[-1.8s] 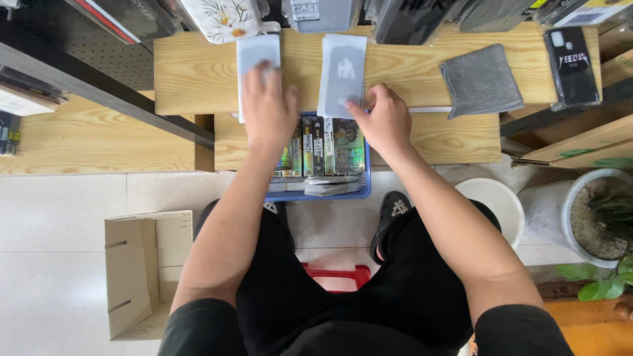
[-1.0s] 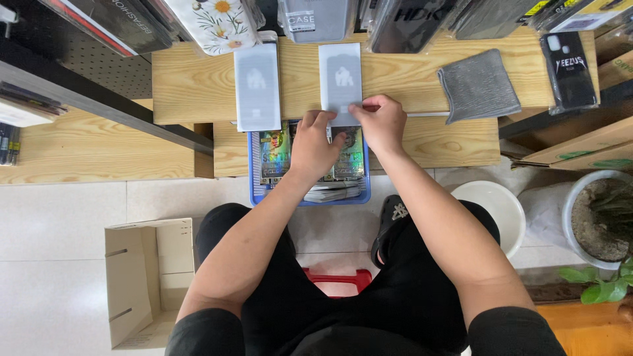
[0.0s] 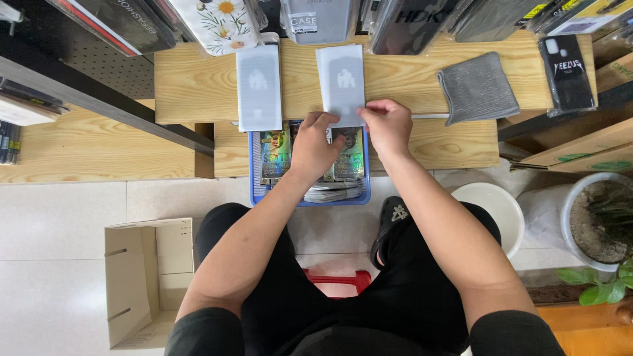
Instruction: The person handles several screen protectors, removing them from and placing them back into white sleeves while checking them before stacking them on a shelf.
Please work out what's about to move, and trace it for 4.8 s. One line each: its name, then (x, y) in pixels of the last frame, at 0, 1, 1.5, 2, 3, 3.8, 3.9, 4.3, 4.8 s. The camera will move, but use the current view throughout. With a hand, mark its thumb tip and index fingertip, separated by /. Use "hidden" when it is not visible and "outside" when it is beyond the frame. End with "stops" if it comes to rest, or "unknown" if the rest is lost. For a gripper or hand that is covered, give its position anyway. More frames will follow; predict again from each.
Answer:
white translucent sleeve: (341, 85) (381, 108) (321, 156) (334, 169) (368, 237) (339, 201) (331, 194) (328, 190) (305, 177)
black screen protector with gorilla print: (344, 85) (382, 108) (325, 160) (338, 157) (421, 140) (342, 194) (336, 187) (333, 184) (311, 174)
left hand: (341, 140)/(337, 121) (329, 124)/(327, 107) (286, 118)/(357, 116) (315, 149)/(370, 159) (366, 209)/(411, 227) (313, 154)/(370, 169) (305, 145)/(362, 155) (306, 148)/(352, 153) (274, 133)/(328, 133)
right hand: (360, 109)/(366, 104) (392, 129)/(391, 131) (337, 189)/(330, 198) (329, 197)/(329, 191) (486, 97)/(438, 80) (378, 163)/(360, 126) (364, 185)/(354, 128) (348, 200)/(333, 141) (321, 252)/(295, 209)

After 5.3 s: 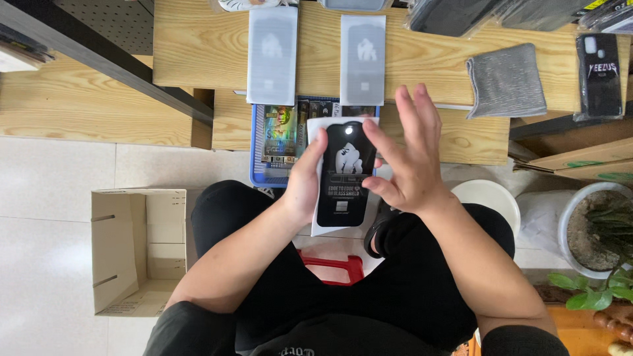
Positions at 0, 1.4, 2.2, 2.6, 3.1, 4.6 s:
white translucent sleeve: (339, 177) (333, 174) (328, 162) (333, 170) (353, 189) (302, 142)
black screen protector with gorilla print: (345, 174) (339, 171) (333, 159) (338, 167) (359, 189) (308, 143)
left hand: (320, 128)/(371, 133) (308, 118)/(366, 123) (305, 110)/(357, 119) (313, 113)/(367, 129) (355, 142)/(390, 157) (268, 102)/(323, 102)
right hand: (364, 188)/(362, 124) (337, 236)/(311, 195) (340, 248)/(310, 202) (335, 235)/(309, 193) (361, 203)/(346, 147) (352, 228)/(335, 163)

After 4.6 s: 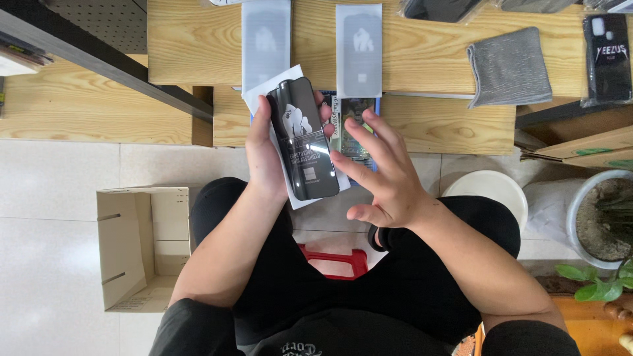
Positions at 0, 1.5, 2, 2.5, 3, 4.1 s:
white translucent sleeve: (297, 137) (280, 133) (284, 135) (284, 137) (302, 144) (356, 181)
black screen protector with gorilla print: (303, 138) (283, 134) (287, 133) (288, 135) (308, 142) (363, 180)
left hand: (260, 98)/(317, 96) (222, 99)/(257, 67) (226, 101)/(260, 73) (227, 100)/(262, 74) (258, 103)/(285, 79) (383, 215)/(390, 139)
right hand: (347, 224)/(329, 158) (354, 218)/(334, 164) (360, 220)/(338, 163) (361, 225)/(338, 166) (346, 250)/(318, 199) (400, 215)/(370, 169)

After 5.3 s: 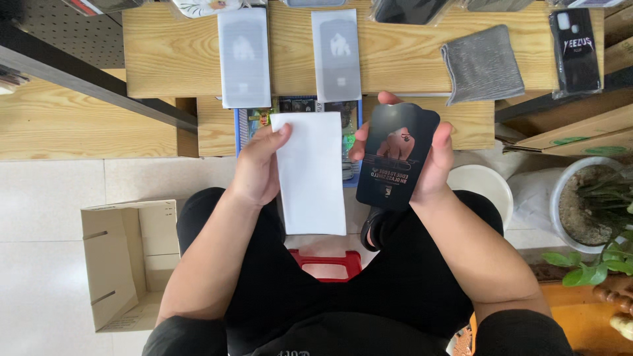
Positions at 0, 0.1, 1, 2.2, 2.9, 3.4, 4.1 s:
white translucent sleeve: (311, 173) (312, 173) (323, 155) (330, 145) (347, 180) (348, 192) (322, 166)
black screen protector with gorilla print: (398, 156) (398, 158) (403, 148) (424, 123) (364, 138) (352, 179) (322, 168)
left hand: (287, 127)/(307, 126) (299, 123)/(314, 129) (324, 138)/(317, 140) (328, 142)/(324, 141) (350, 161)/(349, 159) (356, 159)/(356, 163) (314, 126)/(315, 131)
right hand: (452, 129)/(380, 93) (449, 133)/(381, 96) (445, 118)/(387, 92) (484, 113)/(469, 59) (407, 137)/(391, 93) (381, 127)/(364, 130) (327, 168)/(321, 149)

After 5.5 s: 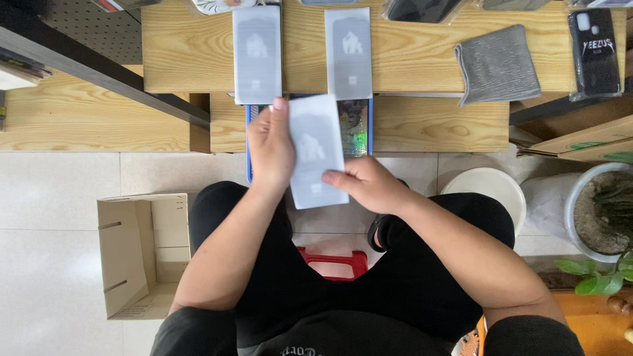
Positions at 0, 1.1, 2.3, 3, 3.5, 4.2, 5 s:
white translucent sleeve: (315, 151) (256, 57) stops
black screen protector with gorilla print: (315, 153) (256, 57) stops
white translucent sleeve: (349, 53) (349, 53) (349, 53) (350, 56) (314, 152) (305, 144) (320, 124)
black screen protector with gorilla print: (351, 55) (351, 55) (351, 55) (352, 57) (317, 154) (309, 148) (325, 103)
left hand: (272, 102)/(295, 125) (243, 76)/(247, 49) (345, 133)/(333, 92) (350, 128)/(338, 89) (289, 105)/(332, 89) (300, 111)/(355, 100) (325, 112)/(355, 123)
right hand: (332, 172)/(338, 194) (337, 152)/(332, 154) (355, 90)/(369, 89) (355, 90)/(358, 94) (338, 168)/(341, 171) (320, 168)/(323, 181) (326, 178)/(325, 168)

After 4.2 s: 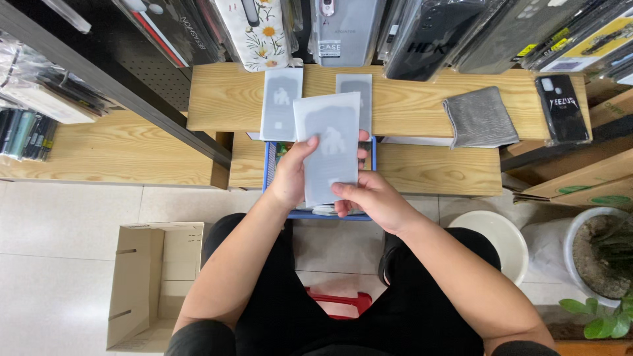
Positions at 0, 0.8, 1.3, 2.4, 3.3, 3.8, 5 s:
white translucent sleeve: (328, 148) (342, 153) (382, 197) (349, 183) (331, 174) (339, 181) (331, 174)
black screen protector with gorilla print: (330, 151) (345, 138) (391, 171) (356, 178) (336, 172) (343, 179) (334, 171)
left hand: (322, 134)/(362, 132) (338, 141)/(362, 151) (375, 175)/(415, 197) (333, 152)/(380, 168) (313, 139)/(357, 144) (323, 153)/(361, 159) (307, 137)/(358, 146)
right hand: (333, 187)/(334, 199) (338, 195)/(336, 188) (430, 152)/(380, 129) (393, 161)/(375, 127) (341, 239)/(319, 195) (364, 206)/(351, 151) (340, 256)/(312, 220)

